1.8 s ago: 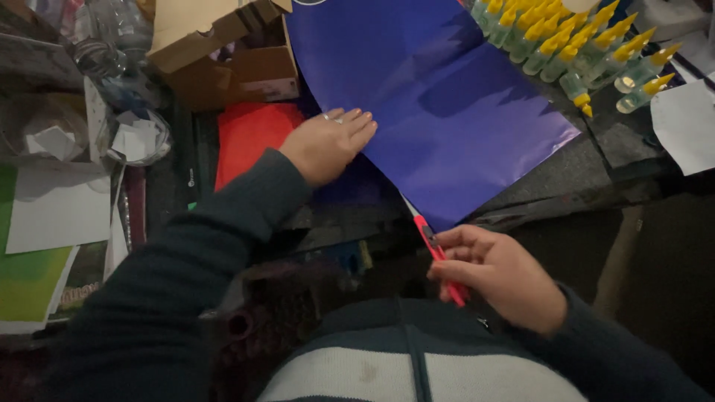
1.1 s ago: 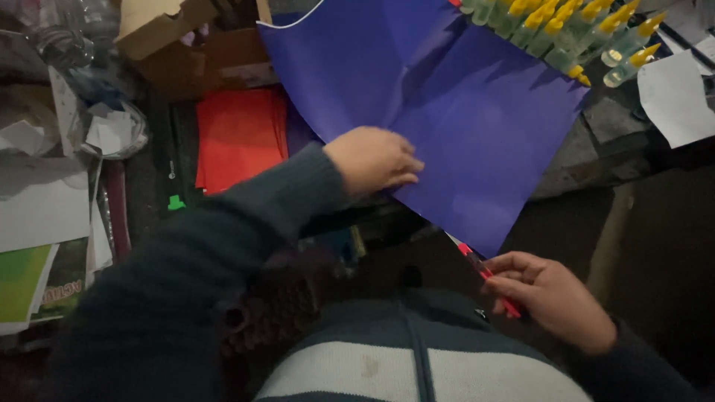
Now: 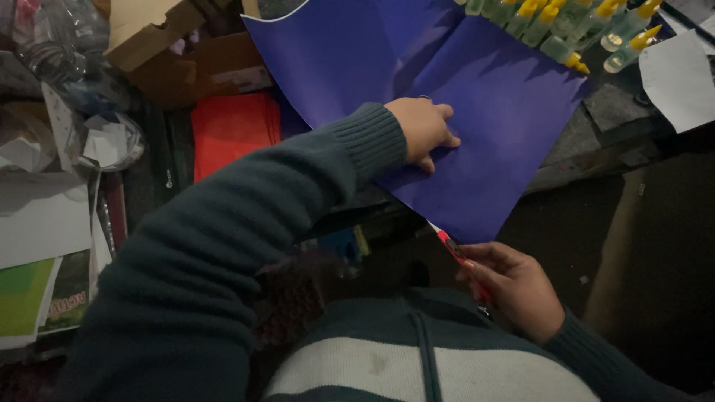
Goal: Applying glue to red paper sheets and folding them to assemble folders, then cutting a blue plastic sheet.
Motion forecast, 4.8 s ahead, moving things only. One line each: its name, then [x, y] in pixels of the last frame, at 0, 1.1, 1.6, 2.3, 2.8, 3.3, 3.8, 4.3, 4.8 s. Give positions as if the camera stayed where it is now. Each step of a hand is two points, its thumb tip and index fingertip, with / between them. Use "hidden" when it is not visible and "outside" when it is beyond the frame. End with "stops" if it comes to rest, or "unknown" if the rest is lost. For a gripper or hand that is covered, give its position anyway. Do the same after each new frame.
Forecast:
red utility knife: [458, 255] [451, 249] [444, 250] [429, 240] [416, 230] [401, 220] [394, 219] [389, 214] [415, 224]
left hand: [426, 174]/[459, 145] [428, 179]/[459, 142] [427, 179]/[458, 141] [429, 179]/[461, 142] [430, 171]/[461, 143] [429, 174]/[461, 142] [428, 175]/[460, 142] [423, 168]/[457, 137] [374, 143]/[400, 122]
right hand: [469, 261]/[458, 249] [467, 259]/[457, 245] [459, 261]/[451, 249] [439, 257]/[435, 239] [430, 252]/[424, 227] [413, 240]/[407, 217] [403, 234]/[396, 207] [397, 231]/[390, 207] [431, 244]/[420, 219]

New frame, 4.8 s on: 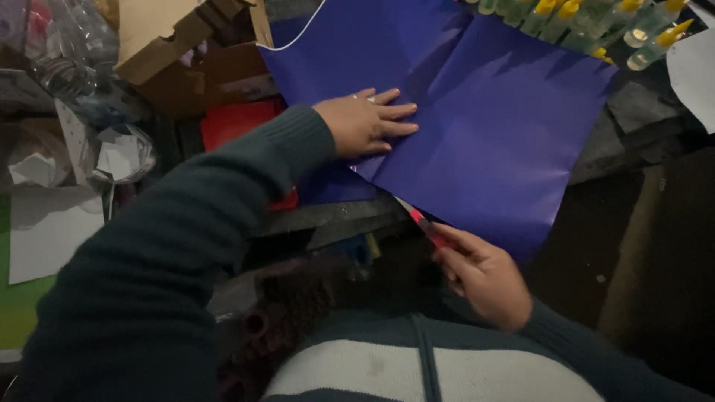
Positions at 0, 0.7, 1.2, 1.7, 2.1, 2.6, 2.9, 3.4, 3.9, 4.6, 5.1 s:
red utility knife: [429, 230] [423, 231] [427, 233] [427, 231] [421, 234] [458, 233] [451, 217] [489, 225] [525, 234] [483, 216] hidden
large folded glossy blue sheet: [432, 95] [429, 96] [431, 97] [432, 95] [430, 95] [432, 109] [429, 109] [416, 107] [412, 106] [415, 115] [423, 123]
left hand: [388, 149]/[415, 129] [393, 153]/[418, 132] [395, 167]/[419, 134] [396, 158]/[419, 131] [397, 154]/[419, 131] [395, 213]/[419, 153] [403, 209]/[408, 164] [378, 178]/[391, 151] [341, 158]/[357, 143] [378, 171]/[393, 131] [447, 246]/[452, 198]
right hand: [445, 251]/[434, 225] [434, 245]/[425, 227] [438, 249]/[429, 232] [440, 248]/[432, 230] [431, 249]/[424, 230] [461, 247]/[454, 216] [478, 246]/[461, 208] [527, 266]/[510, 230] [555, 265]/[550, 234] [495, 220]/[483, 212] [550, 243]/[541, 237]

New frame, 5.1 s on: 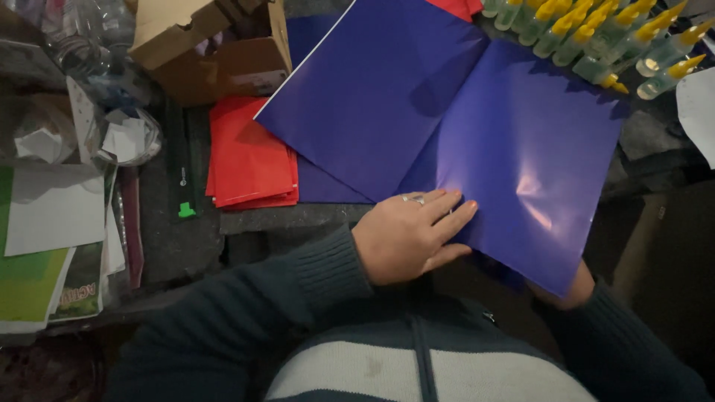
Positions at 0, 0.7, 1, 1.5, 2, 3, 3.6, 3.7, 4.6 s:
red utility knife: hidden hidden hidden [689, 262] [653, 246] [570, 62] [569, 81] [572, 80] [599, 121]
large folded glossy blue sheet: [438, 125] [443, 126] [448, 118] [454, 120] [452, 141] [411, 112] [403, 115] [404, 115] [388, 111]
left hand: [460, 251]/[469, 203] [397, 208]/[415, 165] [370, 65]/[348, 33] [352, 53]/[322, 29] [324, 51]/[318, 37] [277, 130]/[276, 98] [404, 195]/[401, 157] [442, 206]/[449, 170] [450, 223]/[453, 169]
right hand: [553, 254]/[543, 247] [620, 217]/[616, 208] [640, 214]/[641, 199] [643, 261]/[640, 259] [598, 240]/[605, 232] [565, 83]/[585, 66] [566, 98]/[583, 75] [567, 99]/[582, 83] [597, 144]/[614, 148]

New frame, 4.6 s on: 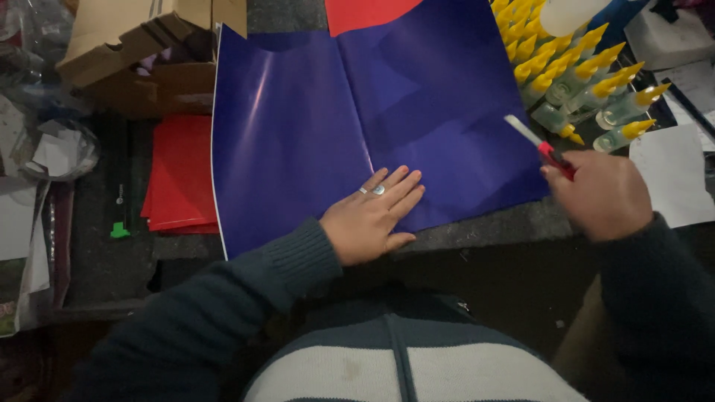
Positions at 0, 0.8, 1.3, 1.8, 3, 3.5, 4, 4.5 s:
red utility knife: [546, 151] [603, 136] [536, 115] [487, 145] [514, 168] [563, 168] [532, 156] hidden
large folded glossy blue sheet: [360, 128] [369, 128] [366, 131] [357, 134] [362, 140] [367, 142] [364, 143] [361, 146]
left hand: [413, 237]/[417, 186] [418, 239]/[418, 165] [456, 223]/[441, 167] [433, 139]/[444, 154] [467, 167]/[468, 178] [469, 176]/[472, 186] [472, 202]/[466, 203] [485, 239]/[476, 231]
right hand: [544, 170]/[559, 175] [560, 153]/[560, 164] [491, 137]/[491, 151] [451, 174]/[460, 181] [474, 192]/[487, 201] [517, 181]/[543, 177] [545, 187]/[553, 171] [482, 200]/[479, 180]

